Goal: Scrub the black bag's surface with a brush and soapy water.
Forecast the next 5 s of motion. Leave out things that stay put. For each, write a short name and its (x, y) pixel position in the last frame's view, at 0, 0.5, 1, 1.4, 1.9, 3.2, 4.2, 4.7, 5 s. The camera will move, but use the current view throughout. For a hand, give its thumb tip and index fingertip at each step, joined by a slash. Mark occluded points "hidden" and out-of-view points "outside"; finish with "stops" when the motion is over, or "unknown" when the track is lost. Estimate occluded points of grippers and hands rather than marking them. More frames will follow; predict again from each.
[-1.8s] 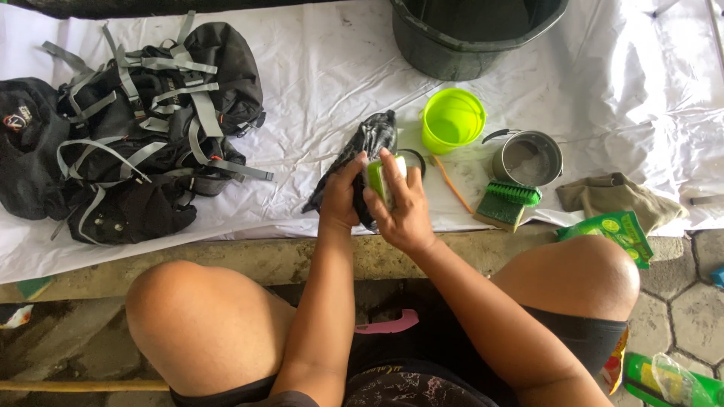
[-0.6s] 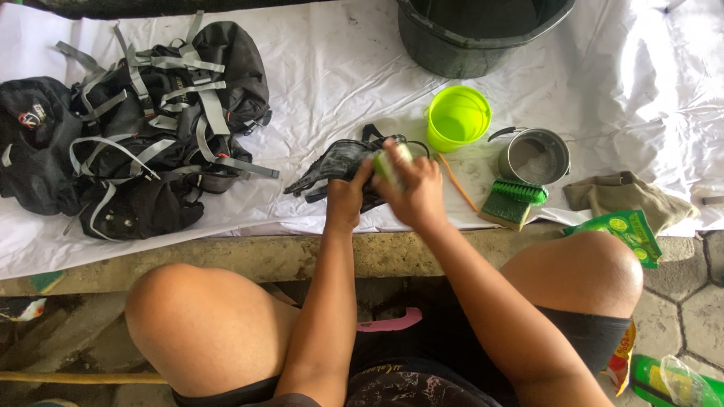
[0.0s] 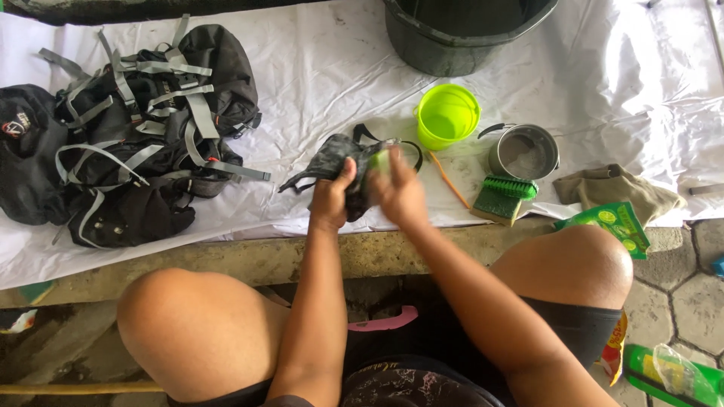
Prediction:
small black bag: (346, 164) (357, 180) (356, 181) (348, 168) (349, 169) (349, 170) (355, 164) (349, 149) (353, 143)
lime green and white scrub brush: (382, 164) (399, 139) (392, 151) (372, 165) (375, 162) (400, 149) (386, 171) (372, 173) (367, 176)
left hand: (361, 157)/(363, 156) (354, 158)/(362, 166) (349, 147)/(355, 154) (352, 162)/(357, 169) (344, 153)/(352, 161) (359, 197)/(355, 177) (318, 165)/(351, 182) (342, 165)/(346, 164) (336, 158)/(343, 160)
right hand: (371, 175)/(390, 149) (380, 155)/(398, 116) (372, 169)/(384, 132) (362, 179)/(370, 144) (362, 184)/(370, 149) (387, 163)/(394, 135) (379, 165)/(382, 134) (360, 186)/(363, 150) (355, 188)/(359, 153)

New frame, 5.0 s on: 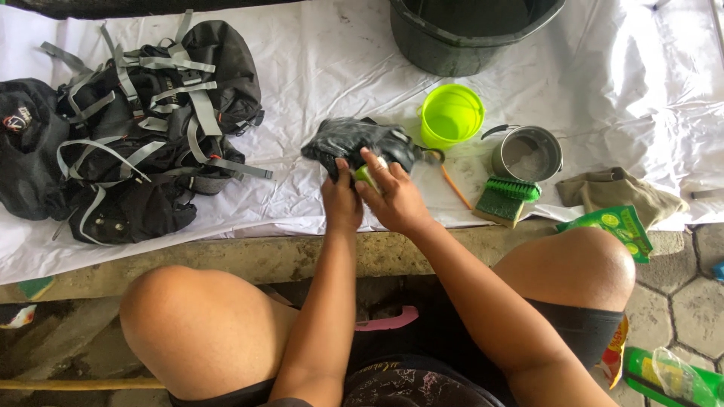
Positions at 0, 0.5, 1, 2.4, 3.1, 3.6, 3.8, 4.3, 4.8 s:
small black bag: (358, 142) (351, 159) (338, 167) (337, 171) (342, 166) (345, 172) (347, 189) (358, 182) (332, 154)
lime green and white scrub brush: (371, 175) (411, 161) hidden hidden (412, 175) (466, 140) (516, 145) (490, 105) (365, 157)
left hand: (340, 157)/(348, 159) (329, 149)/(336, 160) (285, 151)/(301, 164) (320, 138)/(305, 147) (311, 155)/(308, 157) (308, 181)/(307, 178) (314, 183)/(315, 174) (326, 158)/(329, 174) (321, 160)/(335, 158)
right hand: (359, 188)/(364, 153) (392, 174)/(426, 140) (408, 180)/(423, 163) (386, 175)/(389, 167) (396, 201)/(412, 178) (459, 151)/(474, 142) (500, 150)/(535, 147) (494, 115)/(493, 114) (354, 181)/(360, 146)

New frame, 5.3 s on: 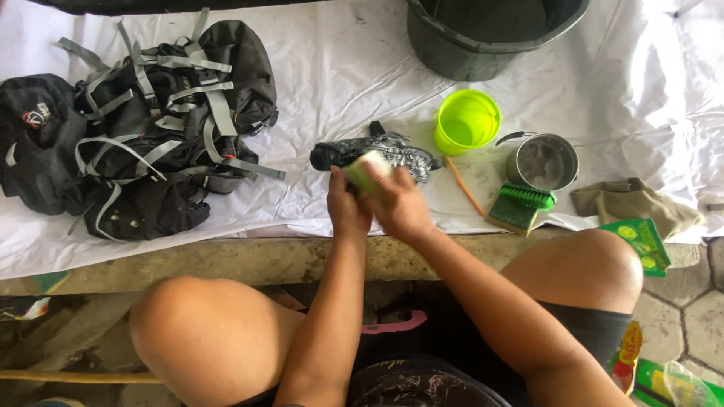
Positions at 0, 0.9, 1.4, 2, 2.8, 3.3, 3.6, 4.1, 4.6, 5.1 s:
small black bag: (371, 156) (358, 153) (367, 158) (361, 164) (359, 171) (372, 159) (367, 164) (360, 170) (369, 169) (361, 157)
lime green and white scrub brush: (366, 172) (422, 147) (363, 182) (415, 153) (412, 151) (369, 185) (400, 165) (385, 173) (423, 161) (435, 148)
left hand: (337, 165)/(351, 169) (308, 155)/(331, 148) (345, 181)/(349, 175) (353, 185)/(353, 168) (355, 198)/(358, 173) (366, 194)/(365, 195) (377, 195)/(374, 181) (370, 191)/(365, 174) (365, 181)/(355, 165) (334, 162)/(337, 157)
right hand: (365, 196)/(366, 164) (420, 148)/(437, 125) (357, 203)/(360, 165) (407, 160)/(429, 133) (398, 167)/(409, 135) (361, 201)/(360, 163) (383, 188)/(374, 151) (389, 199)/(374, 177) (415, 181)/(416, 145) (436, 142)/(444, 128)

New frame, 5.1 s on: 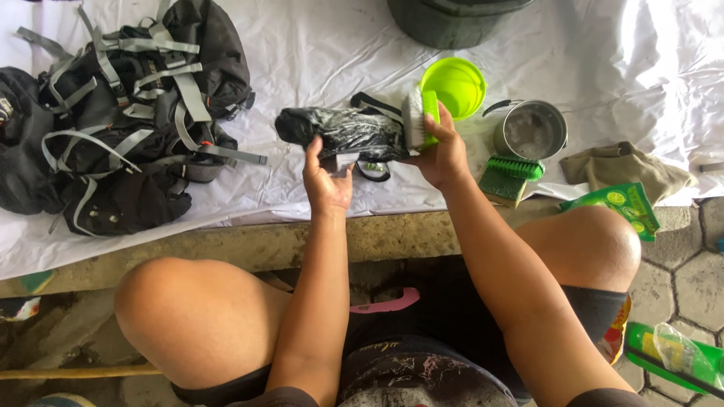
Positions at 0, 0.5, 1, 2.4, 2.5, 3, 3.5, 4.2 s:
small black bag: (345, 132) (334, 147) (336, 141) (329, 148) (327, 148) (351, 143) (344, 171) (366, 179)
lime green and white scrub brush: (422, 120) (376, 139) (394, 126) (390, 136) (378, 136) (424, 120) (372, 131) (407, 117)
left hand: (316, 138)/(319, 132) (331, 145)/(329, 143) (335, 148)/(327, 149) (327, 141)/(324, 148) (328, 138)/(329, 149) (339, 158)/(335, 150) (337, 181)/(345, 198) (358, 165)/(358, 164)
right hand: (423, 113)/(431, 98) (373, 163)/(379, 120) (385, 152)/(387, 116) (387, 160)/(383, 124) (378, 163)/(374, 128) (434, 118)/(437, 108) (376, 132)/(383, 110) (395, 121)/(409, 92)

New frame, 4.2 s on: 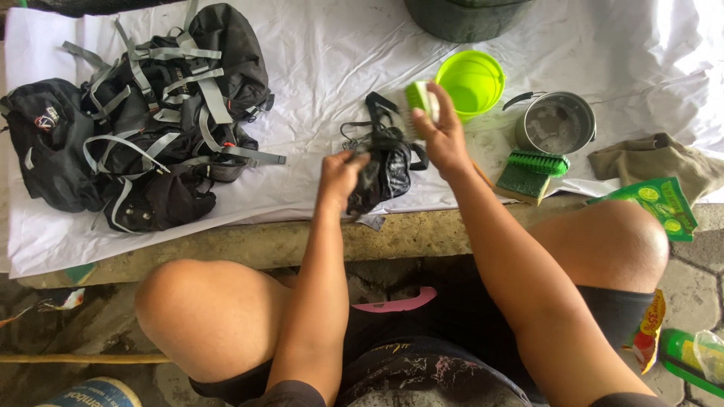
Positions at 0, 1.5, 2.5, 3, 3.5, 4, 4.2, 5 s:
small black bag: (381, 171) (380, 147) (379, 181) (355, 152) (360, 153) (363, 160) (369, 173) (375, 186)
lime green and white scrub brush: (421, 107) (364, 169) (396, 119) (370, 152) (392, 149) (425, 148) (451, 139) (374, 205)
left hand: (373, 156)/(373, 156) (345, 137)/(358, 141) (339, 139)/(370, 132) (354, 151)/(337, 138) (333, 155)/(328, 149) (352, 165)/(345, 157) (342, 178)/(338, 182) (359, 215)/(353, 205)
right hand: (409, 111)/(424, 82) (354, 180)/(363, 137) (381, 141)/(396, 104) (361, 177)/(370, 135) (375, 174)/(381, 138) (406, 156)/(422, 129) (447, 139)/(464, 126) (376, 226)/(376, 200)

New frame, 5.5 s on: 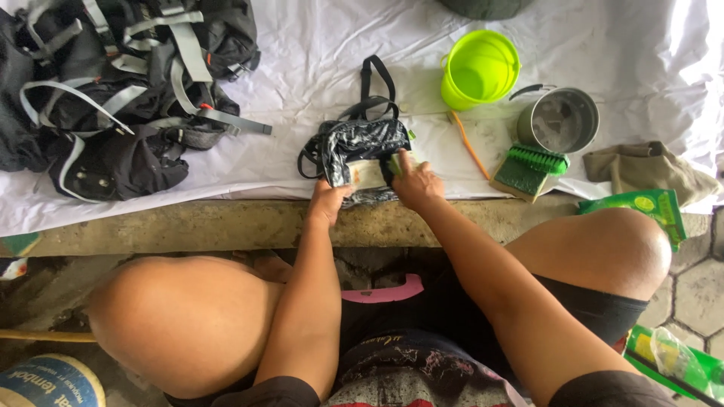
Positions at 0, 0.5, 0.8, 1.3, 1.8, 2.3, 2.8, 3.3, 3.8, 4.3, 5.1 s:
small black bag: (363, 159) (365, 153) (364, 156) (368, 155) (368, 154) (363, 151) (358, 153) (360, 151) (352, 144) (354, 142) (344, 145)
lime green and white scrub brush: (402, 164) (366, 168) (405, 148) (431, 166) (437, 159) (421, 160) (406, 148) (379, 174) (421, 133) (392, 155) (390, 140)
left hand: (352, 189)/(346, 172) (354, 190)/(349, 183) (355, 193)/(350, 185) (350, 181)/(343, 179) (346, 171)/(333, 178) (404, 187)/(394, 176) (388, 170)/(398, 172) (377, 162)/(388, 160) (365, 141)/(371, 141) (362, 144)/(372, 151) (371, 159)/(382, 157)
right hand: (392, 188)/(391, 157) (357, 179)/(364, 149) (390, 171)/(392, 144) (417, 183)/(424, 163) (424, 166)/(430, 151) (417, 156)/(433, 147) (394, 160)/(405, 134) (385, 178)/(392, 150) (404, 146)/(420, 120) (377, 168)/(387, 137) (374, 164)/(386, 129)

